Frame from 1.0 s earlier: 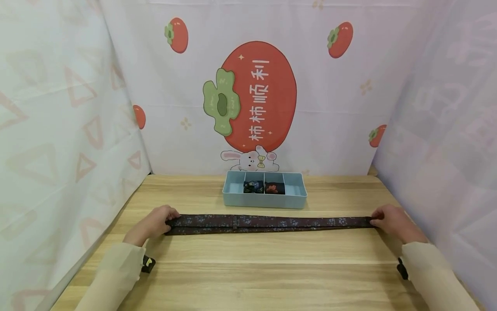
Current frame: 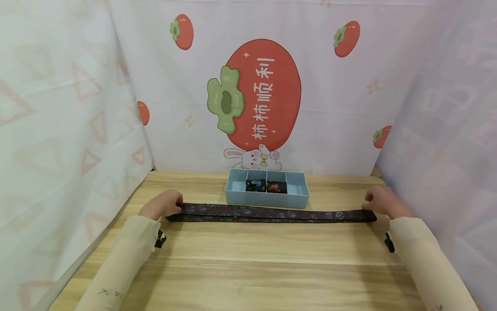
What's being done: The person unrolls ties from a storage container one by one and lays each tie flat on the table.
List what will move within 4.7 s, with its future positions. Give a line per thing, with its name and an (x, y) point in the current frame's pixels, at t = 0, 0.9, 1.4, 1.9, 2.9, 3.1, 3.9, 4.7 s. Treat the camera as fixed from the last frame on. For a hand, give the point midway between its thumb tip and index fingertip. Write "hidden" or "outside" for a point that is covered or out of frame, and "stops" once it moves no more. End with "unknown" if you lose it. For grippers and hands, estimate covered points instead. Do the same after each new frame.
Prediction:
black tie with orange flowers: (276, 187) (276, 187) (273, 186) (273, 187) (275, 182) (275, 180) (280, 188) (267, 238)
left hand: (181, 208) (240, 181) (245, 183) stops
right hand: (368, 207) (283, 180) (275, 190) (273, 192) (273, 183) (273, 177) (275, 178) (275, 228)

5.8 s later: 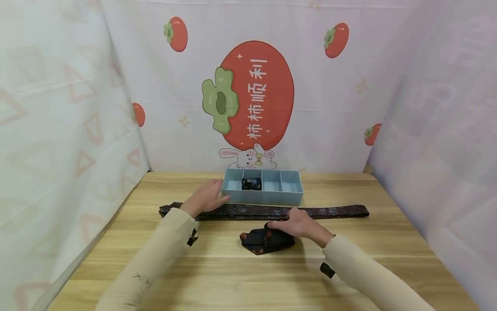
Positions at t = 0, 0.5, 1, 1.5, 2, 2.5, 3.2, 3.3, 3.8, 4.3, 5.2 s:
black tie with orange flowers: (268, 240) (270, 237) (273, 241) (269, 243) (270, 241) (274, 239) (282, 238) (283, 238) (277, 239) (263, 243) (264, 243)
left hand: (227, 189) (240, 219) (256, 238) (260, 245) (260, 245) (261, 244) (261, 244) (260, 244) (254, 246) (238, 248) (234, 249)
right hand: (280, 227) (285, 216) (265, 226) (264, 236) (271, 235) (284, 228) (309, 226) (311, 226) (293, 224) (277, 234) (295, 232)

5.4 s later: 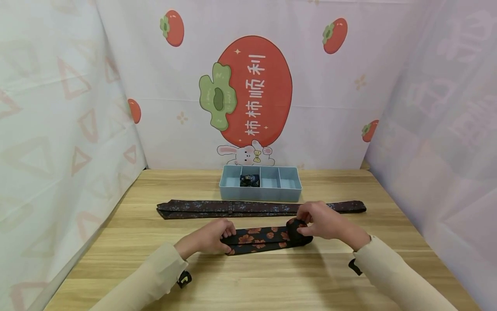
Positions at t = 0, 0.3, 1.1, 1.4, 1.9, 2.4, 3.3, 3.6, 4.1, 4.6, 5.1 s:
left hand: (233, 246) (233, 246) (233, 245) (230, 246) (228, 246) (226, 246) (225, 246) (225, 246) (225, 247) (216, 247) (214, 247)
right hand: (298, 228) (306, 228) (309, 224) (295, 228) (299, 230) (311, 230) (321, 226) (313, 228) (318, 229) (328, 230) (320, 225)

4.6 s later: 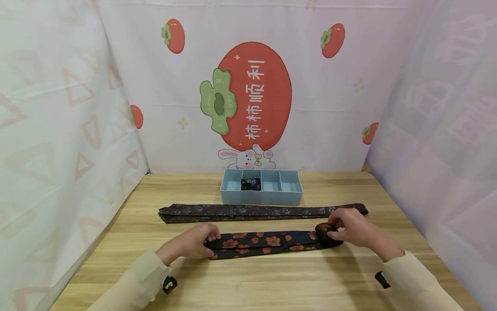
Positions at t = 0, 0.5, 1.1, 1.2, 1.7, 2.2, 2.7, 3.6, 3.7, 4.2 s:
black tie with orange flowers: (270, 243) (269, 242) (264, 243) (263, 242) (261, 241) (261, 241) (260, 241) (258, 241) stops
left hand: (217, 251) (215, 250) (208, 250) (207, 251) (200, 251) (199, 251) (198, 251) (192, 251) stops
right hand: (329, 233) (321, 228) (317, 232) (318, 232) (331, 230) (320, 226) (318, 228) (332, 227) (334, 226) (329, 226)

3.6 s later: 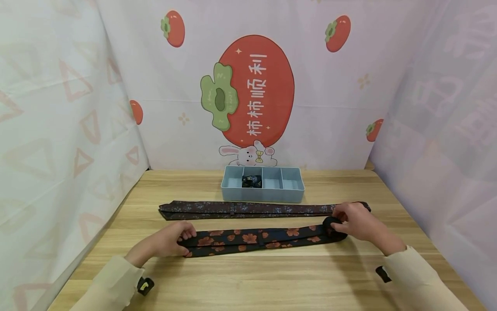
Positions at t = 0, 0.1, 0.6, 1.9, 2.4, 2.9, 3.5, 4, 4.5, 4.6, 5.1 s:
left hand: (192, 248) (191, 248) (188, 248) (181, 249) (181, 249) (175, 249) (169, 249) stops
right hand: (334, 225) (336, 225) (331, 224) (337, 228) (331, 227) (331, 229) (341, 225) (339, 221) (332, 228) (334, 227) (345, 222)

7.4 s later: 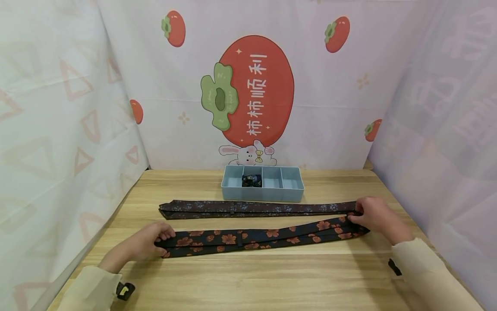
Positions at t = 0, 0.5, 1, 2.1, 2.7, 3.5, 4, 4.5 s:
black tie with orange flowers: (259, 238) (261, 238) (265, 238) (262, 230) stops
left hand: (169, 248) (169, 248) (169, 248) (168, 238) (186, 215) (239, 178) stops
right hand: (356, 219) (364, 216) (383, 225) (376, 220) (344, 193) (250, 175) (248, 181) (249, 182)

